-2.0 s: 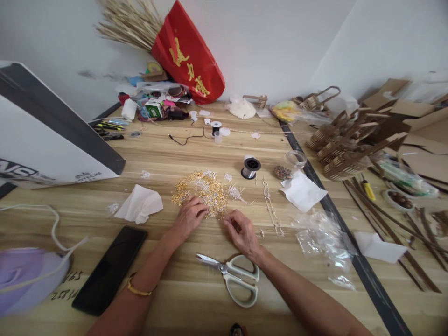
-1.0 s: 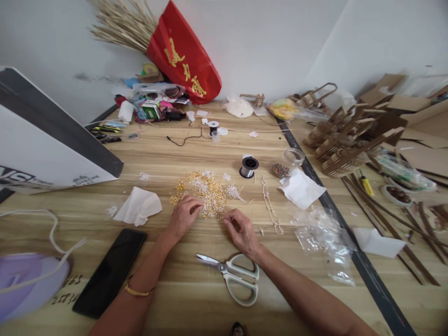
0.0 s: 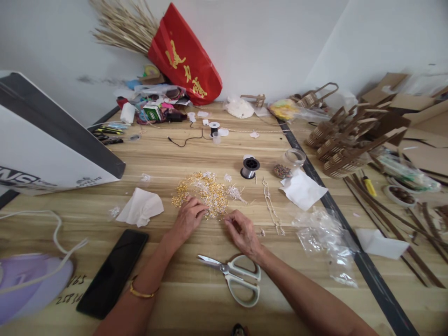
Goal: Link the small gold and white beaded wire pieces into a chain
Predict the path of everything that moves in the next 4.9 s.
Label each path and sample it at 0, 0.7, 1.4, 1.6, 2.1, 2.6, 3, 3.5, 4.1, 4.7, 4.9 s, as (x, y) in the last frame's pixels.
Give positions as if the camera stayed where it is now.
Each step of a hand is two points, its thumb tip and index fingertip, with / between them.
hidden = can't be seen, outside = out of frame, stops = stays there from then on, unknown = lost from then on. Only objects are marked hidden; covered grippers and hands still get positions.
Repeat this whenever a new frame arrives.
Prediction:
short gold and white beaded chain: (262, 232) (263, 232) (263, 232) (263, 232) (262, 232) (261, 232) (262, 232) (261, 232) (261, 230) (257, 230) (251, 230)
left hand: (206, 210)/(210, 210) (203, 207)/(208, 208) (200, 203)/(206, 203) (203, 207)/(207, 208) (206, 209)/(208, 210) (209, 210)/(210, 212) (211, 213)/(210, 213) (210, 210)/(210, 213) stops
right hand: (228, 222)/(225, 225) (228, 222)/(226, 225) (226, 224)/(225, 226) (226, 225)/(225, 227) (230, 219)/(229, 222) (229, 219)/(228, 223) (230, 219)/(229, 223) (230, 219)/(229, 222) (230, 220)/(229, 224) (220, 238)/(218, 240) (216, 244)/(217, 246)

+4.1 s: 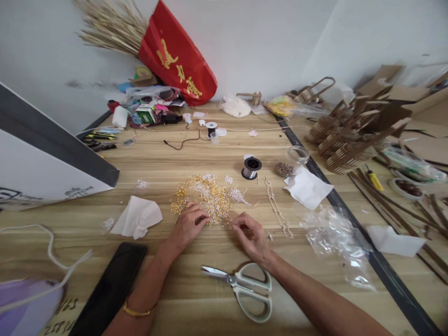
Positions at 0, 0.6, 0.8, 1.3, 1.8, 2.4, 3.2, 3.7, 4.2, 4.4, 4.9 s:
short gold and white beaded chain: (270, 236) (265, 236) (258, 236) (255, 237) stops
left hand: (210, 218)/(210, 220) (210, 217)/(211, 220) (210, 215)/(211, 218) (211, 215)/(212, 217) (212, 215)/(213, 217) (219, 230)/(238, 234) (230, 237)/(240, 240) (228, 235)/(240, 238) (229, 236)/(241, 237) (230, 237)/(241, 237) (222, 230)/(238, 230)
right hand: (235, 226)/(234, 230) (225, 248)/(223, 250) (221, 254)/(222, 256) (219, 266)/(221, 267) (216, 269)/(218, 270) (215, 270)/(216, 269) stops

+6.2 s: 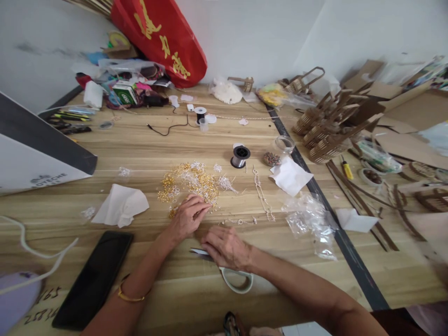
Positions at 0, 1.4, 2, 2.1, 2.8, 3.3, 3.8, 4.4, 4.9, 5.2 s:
short gold and white beaded chain: (240, 221) (252, 226) (252, 226) (252, 226) (254, 226) hidden hidden hidden hidden hidden
left hand: (207, 209)/(213, 207) (212, 217)/(211, 223) (212, 216)/(211, 222) (212, 216)/(211, 222) (194, 191)/(195, 200) (193, 200)/(196, 203) (197, 202)/(197, 205) (195, 205)/(196, 207) stops
right hand: (204, 245)/(204, 247) (215, 220)/(215, 222) (214, 220)/(215, 224) (214, 220)/(215, 223) (216, 205)/(216, 208) (217, 205)/(214, 206) (217, 208)/(214, 209) stops

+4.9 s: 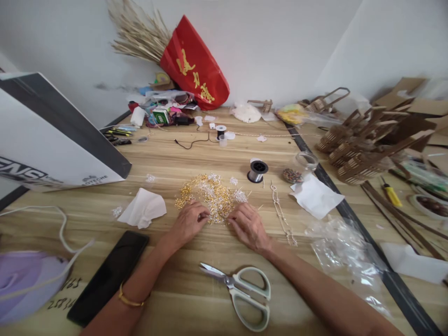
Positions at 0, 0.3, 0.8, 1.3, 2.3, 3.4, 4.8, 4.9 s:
left hand: (208, 217)/(210, 219) (209, 217)/(210, 220) (211, 217)/(212, 220) (211, 215)/(212, 219) (220, 218)/(220, 216) (224, 223)/(224, 220) stops

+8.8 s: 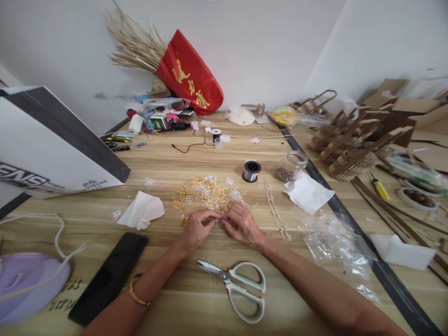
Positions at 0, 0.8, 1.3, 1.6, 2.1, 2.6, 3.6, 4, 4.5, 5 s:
short gold and white beaded chain: (220, 220) (220, 221) (220, 221) (220, 221) (220, 221) (220, 221) (221, 220) (220, 220) (220, 222) (247, 245)
small beaded wire piece: (221, 217) (220, 218) (220, 217) (220, 217) (220, 217) (220, 217) (217, 214) (217, 214) (215, 213) (215, 207)
left hand: (217, 219)/(222, 220) (218, 219)/(220, 220) (218, 218)/(221, 219) (218, 218)/(220, 219) (217, 218)/(220, 219) (217, 219)/(220, 217) (216, 215)/(216, 214) (216, 216)/(216, 216) (214, 216)/(215, 214) (214, 214)/(215, 203)

